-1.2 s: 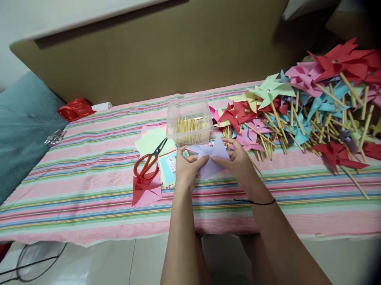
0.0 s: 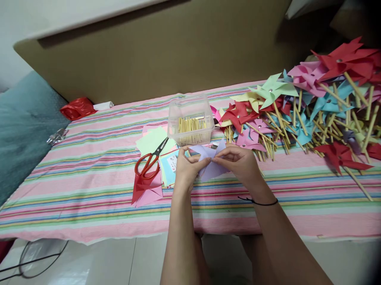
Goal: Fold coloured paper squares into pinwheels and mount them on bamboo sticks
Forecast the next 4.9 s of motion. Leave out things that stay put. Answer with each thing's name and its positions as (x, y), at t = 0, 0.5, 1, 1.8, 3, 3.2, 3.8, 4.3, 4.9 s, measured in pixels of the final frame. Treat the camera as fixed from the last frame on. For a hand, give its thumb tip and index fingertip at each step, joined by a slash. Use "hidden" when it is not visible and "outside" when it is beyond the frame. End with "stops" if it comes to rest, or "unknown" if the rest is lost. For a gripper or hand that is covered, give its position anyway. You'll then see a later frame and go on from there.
lavender paper pinwheel: (211, 161) (211, 160) (214, 160) (213, 158) (208, 146) (210, 145) (215, 146) (216, 146) (220, 151)
left hand: (213, 158)/(196, 149) (214, 157)/(196, 148) (215, 158)/(199, 148) (214, 157)/(198, 148) (211, 149)/(192, 148) (213, 149)/(194, 148) (215, 148)/(194, 148) (215, 150)/(194, 149) (211, 148)/(202, 147)
right hand: (213, 159)/(216, 158) (213, 160)/(226, 145) (214, 159)/(229, 137) (214, 156)/(225, 140) (214, 151)/(217, 152) (216, 151)/(220, 152) (218, 150)/(239, 143) (218, 150)/(238, 142) (222, 153)/(235, 143)

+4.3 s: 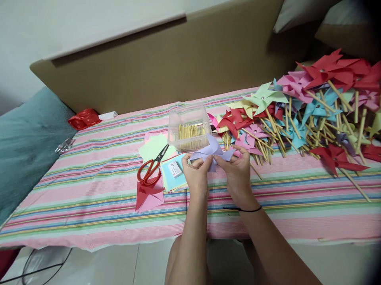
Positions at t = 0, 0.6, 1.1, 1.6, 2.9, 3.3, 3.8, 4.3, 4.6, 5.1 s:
lavender paper pinwheel: (213, 152) (217, 156) (215, 165) (213, 164) (212, 164) (214, 164) (196, 155) (185, 156) stops
left hand: (212, 155)/(193, 155) (208, 154)/(200, 153) (216, 164)/(200, 157) (213, 161)/(195, 152) (213, 162)/(194, 154) (216, 163)/(198, 153) (193, 156)/(176, 152) (182, 156)/(168, 157) stops
right hand: (215, 156)/(234, 147) (219, 159)/(231, 148) (215, 164)/(225, 150) (214, 163)/(227, 149) (214, 166)/(225, 145) (215, 165)/(226, 147) (225, 150)/(230, 146) (217, 155)/(215, 159) stops

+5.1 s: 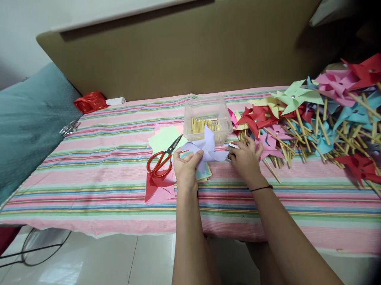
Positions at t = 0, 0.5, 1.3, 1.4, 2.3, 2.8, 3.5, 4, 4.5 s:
lavender paper pinwheel: (205, 150) (207, 149) (221, 151) (224, 151) (228, 153) (228, 153) (232, 153) (234, 156) (235, 157)
left hand: (203, 149)/(185, 149) (205, 148)/(185, 147) (221, 150)/(199, 146) (223, 151)/(201, 145) (232, 154)/(210, 145) (231, 155)/(210, 145) (233, 155)/(211, 145) (233, 157)/(212, 144) (232, 159)/(212, 145)
right hand: (232, 152)/(228, 157) (241, 149)/(237, 154) (251, 147)/(251, 147) (246, 150)/(245, 148) (234, 155)/(234, 157) (235, 155)/(234, 157) (236, 156)/(250, 141) (237, 156)/(251, 136) (238, 155)/(253, 134)

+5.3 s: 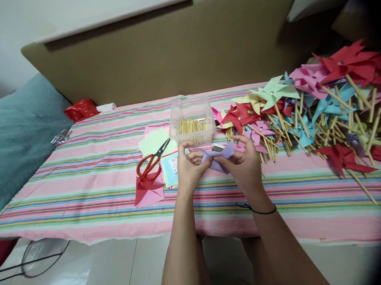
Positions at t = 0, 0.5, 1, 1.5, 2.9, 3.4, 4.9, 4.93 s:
lavender paper pinwheel: (215, 158) (215, 157) (216, 158) (216, 156) (215, 157) (211, 152) (186, 146) (186, 146)
left hand: (214, 158)/(194, 147) (213, 158)/(194, 146) (215, 158)/(196, 147) (214, 157)/(194, 144) (214, 158)/(195, 147) (208, 155)/(189, 146) (181, 150)/(164, 152) (181, 150)/(164, 151)
right hand: (215, 156)/(231, 138) (216, 158)/(232, 133) (216, 159)/(232, 137) (219, 157)/(234, 135) (216, 157)/(232, 134) (221, 154)/(235, 141) (197, 182)/(196, 186) (198, 182)/(196, 186)

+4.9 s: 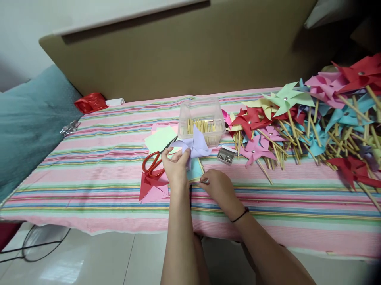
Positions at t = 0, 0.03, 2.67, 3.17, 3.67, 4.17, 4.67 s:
lavender paper pinwheel: (195, 145) (195, 145) hidden outside (104, 198) (136, 200) (139, 199)

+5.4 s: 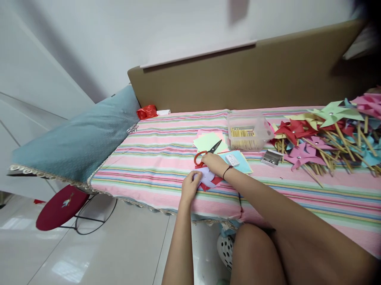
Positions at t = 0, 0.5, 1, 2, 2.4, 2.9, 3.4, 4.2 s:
light blue paper square: (239, 162) (239, 162) (239, 162) (234, 160) (231, 159) (208, 157) (265, 205) outside
small white box: (232, 160) hidden hidden (250, 151) (252, 150) (236, 156) (238, 160) (238, 160)
left hand: (202, 176)/(202, 174) (204, 180)/(201, 169) (206, 180)/(198, 169) (231, 167)/(224, 162) (224, 166)/(221, 164) (206, 165)/(204, 171) (263, 213)/(252, 202) unknown
right hand: (204, 164)/(203, 164) (203, 154)/(202, 157) (208, 153)/(202, 154) (249, 156)/(252, 151) (252, 154)/(254, 149) (237, 160)/(238, 156) (283, 192)/(270, 191) unknown

